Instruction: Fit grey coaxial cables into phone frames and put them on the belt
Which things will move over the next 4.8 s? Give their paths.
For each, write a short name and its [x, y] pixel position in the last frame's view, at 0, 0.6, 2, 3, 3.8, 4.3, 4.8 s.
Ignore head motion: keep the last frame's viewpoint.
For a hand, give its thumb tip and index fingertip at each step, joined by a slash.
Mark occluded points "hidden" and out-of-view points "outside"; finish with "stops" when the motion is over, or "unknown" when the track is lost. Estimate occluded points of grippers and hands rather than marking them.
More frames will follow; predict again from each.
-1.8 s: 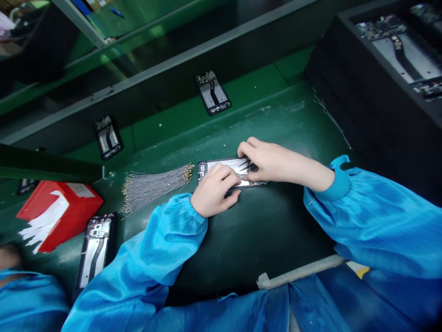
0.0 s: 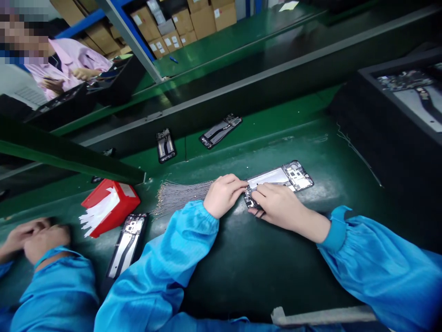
black phone frame with silver interior: [278, 184] [276, 183] [276, 183] [276, 183] [252, 196] stops
black tweezers: [257, 205] [261, 186] [263, 185] [261, 198] [316, 196] [315, 191] [315, 191]
thin grey coaxial cable: [243, 189] [242, 195] [244, 196] [244, 197] [269, 217] [269, 208] [269, 208]
left hand: [245, 188]/[248, 186] [241, 196]/[243, 199] [242, 198]/[242, 201] [242, 198]/[241, 202] [263, 215]/[260, 217] [265, 210]/[263, 215] [265, 212]/[263, 215]
right hand: [252, 207]/[255, 201] [253, 191]/[249, 190] [254, 190]/[251, 190] [252, 199]/[249, 201] [297, 199]/[294, 196] stops

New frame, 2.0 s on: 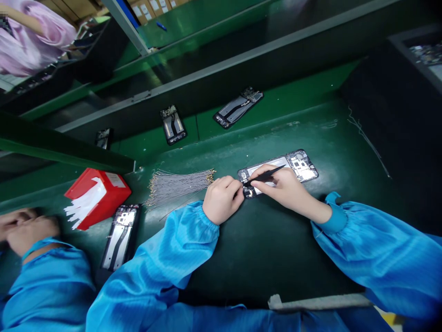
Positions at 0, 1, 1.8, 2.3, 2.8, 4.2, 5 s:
black phone frame with silver interior: [278, 173] [278, 173] [252, 187] [253, 187] [252, 187] [255, 183] [253, 182]
black tweezers: [264, 175] [262, 190] [322, 188] [321, 183] [321, 183] [297, 183] [282, 180]
thin grey coaxial cable: [243, 187] [243, 188] [269, 208] [269, 200] [270, 199] [264, 195] [263, 194]
left hand: [241, 188]/[240, 191] [241, 189]/[239, 192] [263, 207]/[259, 208] [265, 201]/[263, 206] [265, 203]/[262, 207] [261, 198]/[259, 201] [262, 199]/[277, 197]
right hand: [254, 181]/[251, 181] [252, 190]/[248, 192] [301, 191]/[298, 187] [301, 188]/[298, 187] [300, 190]/[297, 189] [299, 187]/[283, 182] [285, 190]/[272, 174]

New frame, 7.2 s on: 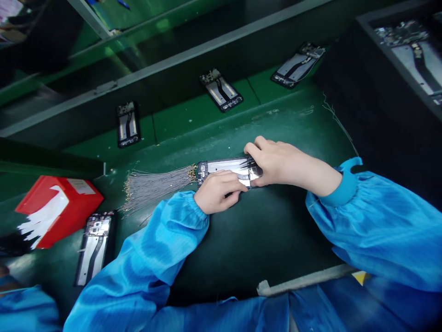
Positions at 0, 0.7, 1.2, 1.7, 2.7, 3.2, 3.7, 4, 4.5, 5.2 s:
black phone frame with silver interior: [231, 173] [229, 176] [230, 177] [233, 168] [203, 93] stops
black phone frame with silver interior: [221, 89] [221, 89] [221, 89] [221, 89] [259, 93] [252, 155] [254, 162] stops
black tweezers: [251, 165] [246, 169] [245, 176] [262, 139] [249, 174] [243, 190] [240, 160] [238, 166] [242, 168] [242, 165]
thin grey coaxial cable: hidden hidden hidden hidden hidden [211, 178] [219, 176] [220, 174] [222, 177] [222, 177]
left hand: [238, 190]/[247, 192] [237, 181]/[240, 185] [235, 188]/[239, 192] [242, 183]/[246, 152] [193, 180]/[194, 175] [212, 177]/[212, 179] [218, 177]/[221, 180] [218, 176]/[219, 182] [221, 179]/[220, 185] [221, 180]/[220, 186]
right hand: [251, 181]/[249, 157] [251, 179]/[248, 166] [252, 181]/[247, 167] [252, 148]/[258, 138] [256, 113]/[271, 100] [235, 186]/[239, 176] [232, 167]/[228, 168] [231, 171]/[226, 168] [234, 173]/[232, 173] [233, 173]/[230, 171]

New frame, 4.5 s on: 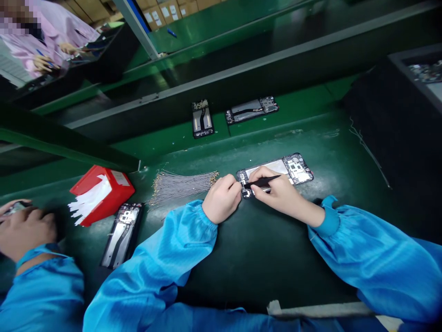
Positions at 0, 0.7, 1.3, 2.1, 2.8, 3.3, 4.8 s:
black phone frame with silver interior: [275, 175] [275, 175] [275, 175] [250, 181] [251, 181] [250, 181] [248, 183]
black tweezers: [263, 181] [263, 178] [264, 179] [314, 187] [311, 189] [310, 190] [278, 179]
thin grey coaxial cable: [242, 187] [241, 187] [239, 190] [261, 196] [269, 198] [269, 198] [265, 195]
left hand: [240, 188]/[238, 194] [241, 189]/[238, 195] [237, 189]/[239, 189] [256, 198]/[251, 200] [270, 200]/[268, 203] [270, 202]/[267, 204] [268, 194]/[270, 194]
right hand: [255, 185]/[253, 185] [253, 185]/[251, 183] [263, 180]/[259, 179] [296, 191]/[295, 187] [293, 195]/[292, 193] [293, 196]/[291, 194] [277, 191]/[268, 182]

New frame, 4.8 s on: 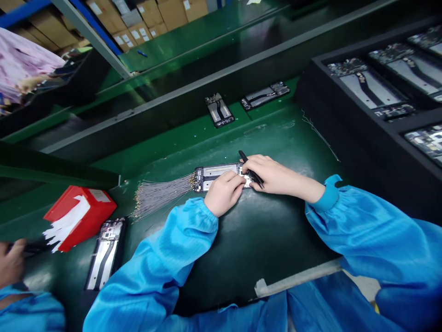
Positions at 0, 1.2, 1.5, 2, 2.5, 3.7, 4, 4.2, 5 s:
black phone frame with silver interior: [224, 178] [223, 176] [222, 177] [220, 177] [219, 177] [218, 176] [217, 177] [219, 174] [197, 118]
black phone frame with silver interior: [220, 110] [220, 110] [220, 110] [220, 110] [220, 110] [220, 110] [220, 110] [220, 110] [259, 91]
black tweezers: [251, 170] [247, 163] [248, 163] [246, 164] [244, 162] [236, 164] [236, 165] [236, 164] hidden
thin grey coaxial cable: [242, 186] [236, 190] [235, 190] [234, 190] [233, 190] [232, 190] [232, 190] [233, 189] hidden
left hand: [244, 184]/[247, 185] [231, 191]/[243, 189] [233, 190]/[244, 189] [234, 189]/[242, 189] [231, 189]/[239, 190] [230, 186]/[233, 189] [231, 189]/[234, 192] [232, 191]/[235, 192] [209, 127]/[210, 121]
right hand: [253, 181]/[243, 174] [252, 183]/[242, 171] [250, 183]/[243, 171] [251, 184]/[242, 171] [244, 185]/[240, 171] [240, 184]/[234, 172] [242, 184]/[233, 172] [238, 183]/[233, 170] [260, 107]/[263, 98]

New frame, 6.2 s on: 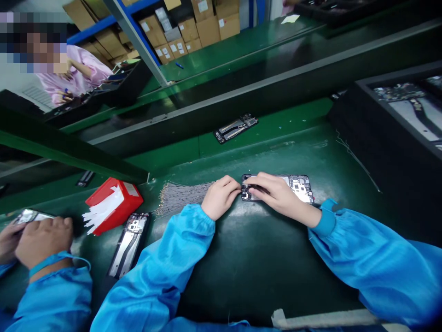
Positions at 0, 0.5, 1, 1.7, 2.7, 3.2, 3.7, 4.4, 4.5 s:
black phone frame with silver interior: [278, 189] [277, 188] [277, 188] [277, 188] [277, 188] [260, 190] stops
black tweezers: [257, 188] [261, 177] [262, 179] [261, 181] [262, 184] [311, 186] [320, 199] stops
thin grey coaxial cable: [240, 190] [241, 189] [242, 189] [242, 189] [239, 193] [263, 218] [269, 208] stops
left hand: [239, 190]/[240, 192] [240, 190]/[241, 192] [240, 191]/[241, 192] [240, 191]/[241, 192] [238, 194]/[242, 193] [254, 209]/[251, 211] [266, 207]/[264, 210] stops
right hand: [253, 190]/[244, 187] [253, 183]/[252, 180] [251, 184]/[251, 183] [250, 185]/[250, 184] [256, 185]/[255, 187] [301, 187]/[303, 188] [302, 202]/[301, 202] stops

